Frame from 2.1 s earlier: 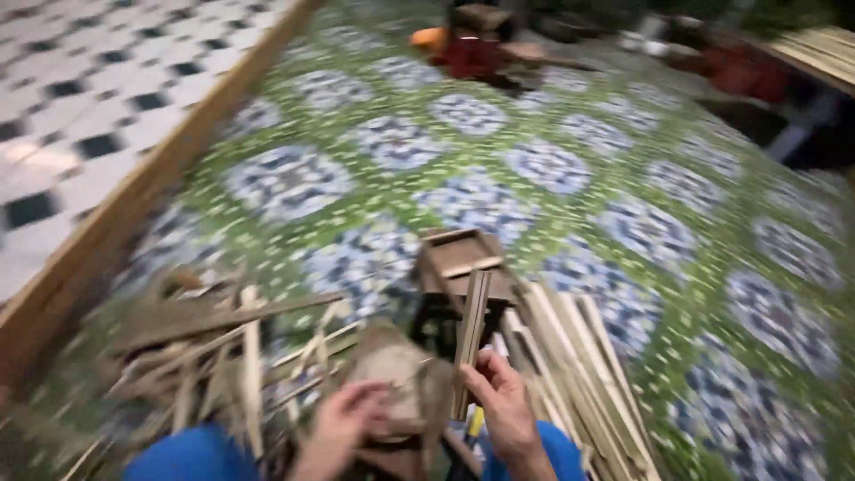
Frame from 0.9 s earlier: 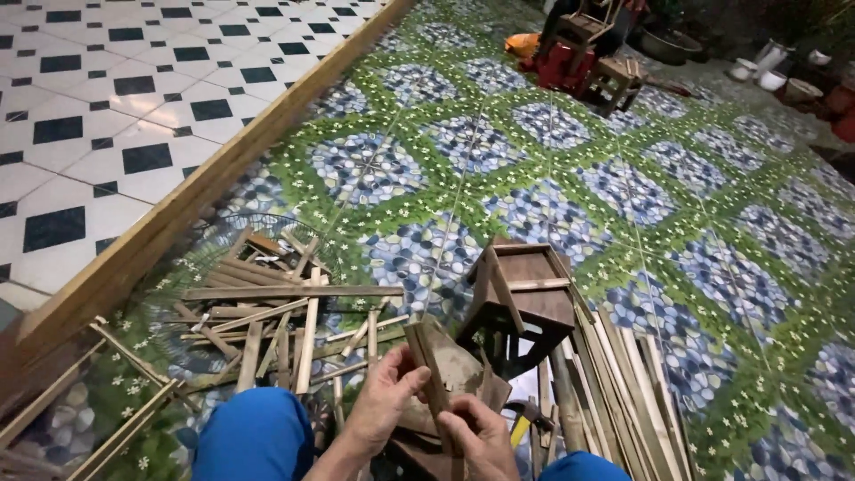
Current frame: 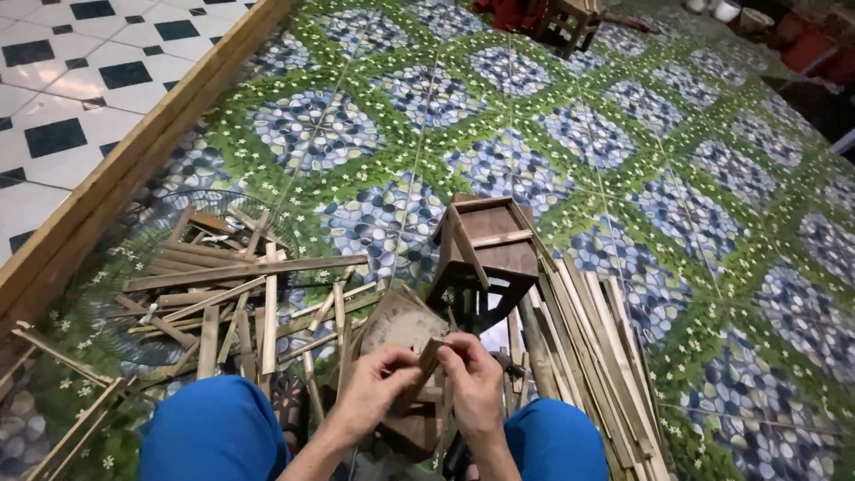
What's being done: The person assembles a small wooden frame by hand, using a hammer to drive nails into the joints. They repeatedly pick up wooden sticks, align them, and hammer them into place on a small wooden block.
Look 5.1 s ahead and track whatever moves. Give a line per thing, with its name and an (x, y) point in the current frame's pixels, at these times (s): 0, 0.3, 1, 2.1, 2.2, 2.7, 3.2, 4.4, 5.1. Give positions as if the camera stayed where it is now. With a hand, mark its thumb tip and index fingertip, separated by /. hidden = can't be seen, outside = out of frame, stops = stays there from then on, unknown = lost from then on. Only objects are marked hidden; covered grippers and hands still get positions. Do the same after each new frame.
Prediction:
short flat bamboo slat: (429, 361) (391, 339) (398, 350) (406, 346) (410, 344) (409, 351) (378, 337) (520, 319) (420, 372)
left hand: (415, 372)/(415, 372) (400, 347)/(398, 352) (405, 363)/(401, 365) (403, 408)/(394, 407) (400, 402)/(394, 399) (411, 398)/(420, 382) (369, 388)/(386, 368) (182, 331)/(198, 330) (386, 332)/(399, 328)
right hand: (442, 350)/(440, 347) (412, 389)/(400, 386) (405, 382)/(411, 383) (414, 377)/(420, 375) (416, 377)/(423, 378) (407, 401)/(407, 378) (387, 402)/(389, 379) (532, 353)/(532, 379) (450, 404)/(442, 421)

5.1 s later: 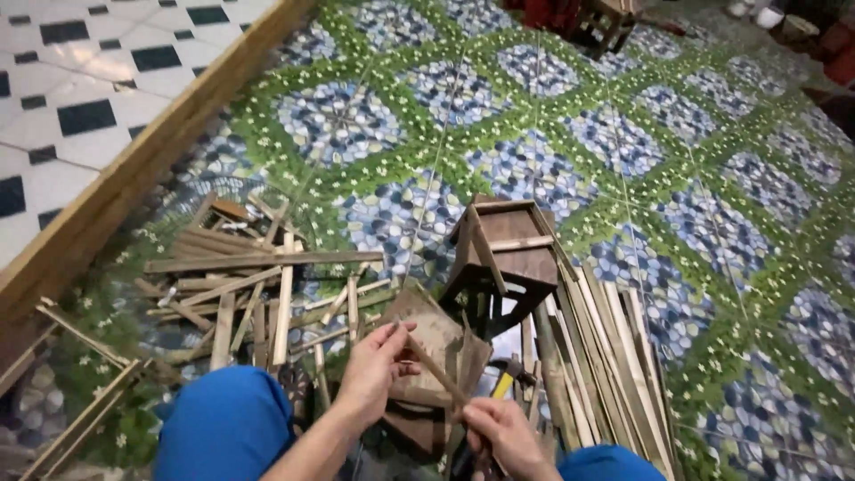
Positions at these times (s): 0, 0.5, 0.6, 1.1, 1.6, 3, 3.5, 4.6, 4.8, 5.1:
short flat bamboo slat: (436, 371) (430, 373) (436, 376) (429, 363) (499, 350) (482, 313) (455, 309) stops
left hand: (404, 329)/(416, 326) (394, 316)/(407, 325) (397, 314)/(412, 329) (413, 318)/(423, 316) (396, 305)/(374, 288) (393, 347)/(388, 352) (444, 353)/(434, 375) (432, 390)/(447, 378) (424, 390)/(454, 375) (436, 384)/(456, 378)
right hand: (464, 406)/(455, 423) (444, 412)/(440, 419) (444, 412)/(440, 409) (470, 396)/(472, 373) (488, 369)/(484, 367) (456, 321)/(474, 335) (436, 315)/(448, 332) (436, 314)/(446, 328) (432, 313)/(439, 318) (434, 314)/(436, 318)

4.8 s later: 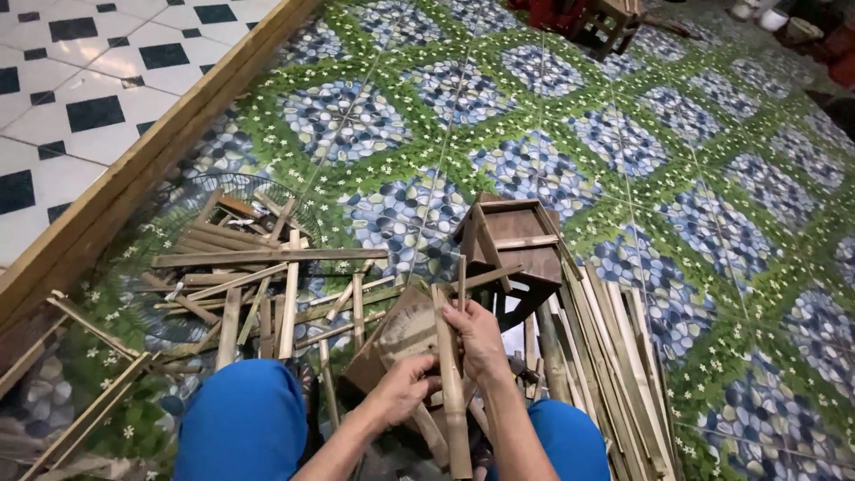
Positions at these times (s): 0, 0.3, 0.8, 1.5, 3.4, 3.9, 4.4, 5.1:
short flat bamboo slat: (462, 297) (462, 299) (457, 308) (458, 313) (447, 360) stops
partly assembled bamboo frame: (444, 381) (442, 384) (433, 378) (420, 363) hidden hidden (420, 349) (408, 357)
claw hammer with yellow and black handle: (520, 377) (520, 377) (520, 377) (520, 377) (520, 357) (519, 388) (623, 368) (495, 374)
left hand: (437, 382)/(466, 367) (448, 376)/(468, 371) (446, 364)/(456, 350) (423, 371)/(429, 370) unknown
right hand: (443, 308)/(450, 313) (445, 309)/(447, 313) (441, 323)/(448, 303) (431, 334)/(435, 321) (511, 370)/(510, 369) (501, 408)/(503, 411) (594, 367)/(580, 377) (460, 376)/(462, 386)

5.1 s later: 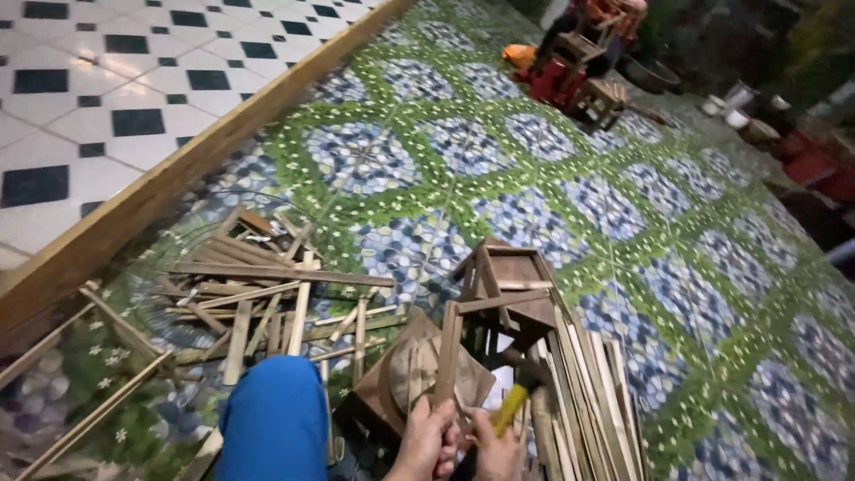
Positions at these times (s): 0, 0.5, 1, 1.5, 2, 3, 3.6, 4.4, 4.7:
partly assembled bamboo frame: (445, 381) (438, 389) (455, 387) (446, 384) (446, 391) (453, 385) (432, 386) (422, 404) (442, 435)
claw hammer with yellow and black handle: (509, 408) (478, 412) (454, 416) (516, 406) (509, 417) (506, 419) (533, 428) (474, 471) outside
left hand: (450, 401)/(446, 412) (442, 408)/(436, 422) (453, 409)/(450, 420) (447, 401)/(441, 407) (449, 405)/(444, 413) (452, 409)/(449, 416) (428, 376)/(425, 374) (382, 368)/(375, 389) (396, 399)/(387, 438)

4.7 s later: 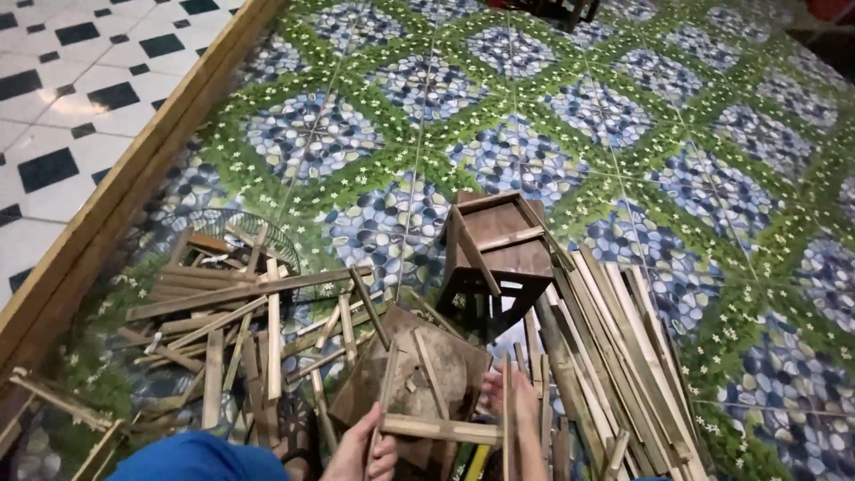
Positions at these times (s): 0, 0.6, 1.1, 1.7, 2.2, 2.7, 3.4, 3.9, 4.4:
short flat bamboo slat: (430, 374) (430, 374) (420, 349) (422, 348) (433, 336) (445, 322) (407, 330) stops
partly assembled bamboo frame: (441, 429) (405, 431) (415, 428) (413, 430) (411, 432) (424, 431) (424, 438) stops
left hand: (379, 404)/(374, 452) (377, 413)/(398, 447) (387, 413)/(405, 437) (387, 413)/(404, 436) (388, 415)/(408, 437) (391, 414)/(411, 435) (390, 414)/(407, 446) stops
right hand: (513, 368)/(493, 369) (434, 344)/(410, 353) (407, 355)/(409, 356) (407, 356)/(411, 343) (453, 358)/(450, 364) (440, 360)/(441, 358) (409, 326)/(411, 325) (409, 323)/(409, 322) (407, 325)/(403, 327)

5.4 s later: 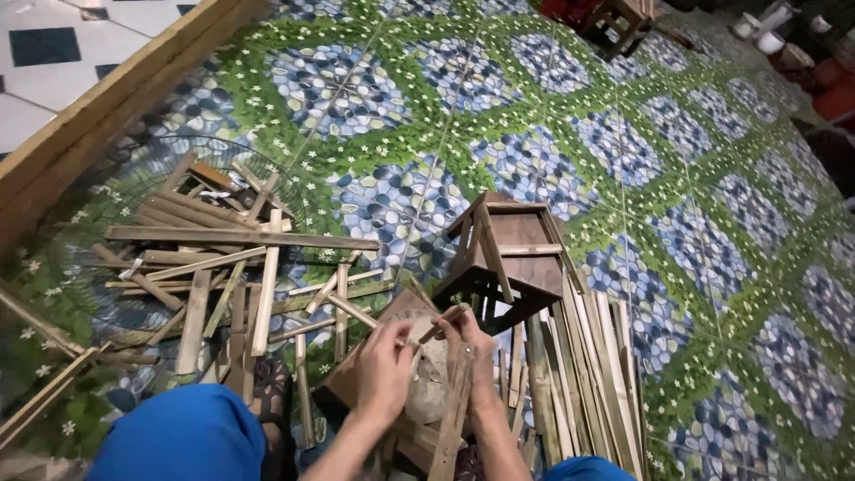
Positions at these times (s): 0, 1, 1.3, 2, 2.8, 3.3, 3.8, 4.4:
short flat bamboo slat: (440, 325) (443, 321) (444, 315) (443, 315) (448, 313) (454, 309) (461, 307) (444, 311)
partly assembled bamboo frame: (427, 438) (429, 435) (428, 430) (432, 413) (437, 410) (440, 408) (438, 402) (425, 400)
left hand: (408, 348)/(412, 325) (450, 336)/(450, 346) (446, 329)/(447, 345) (442, 308)/(451, 345) (441, 308)/(437, 341) (440, 319)/(448, 336) (438, 318)/(447, 338) (436, 307)/(429, 330)
right hand: (437, 322)/(437, 322) (495, 383)/(456, 387) (464, 381)/(449, 383) (468, 340)/(449, 339) (485, 331)/(458, 331) (497, 327)/(468, 327) (495, 324)/(466, 324) (478, 318)/(454, 321)

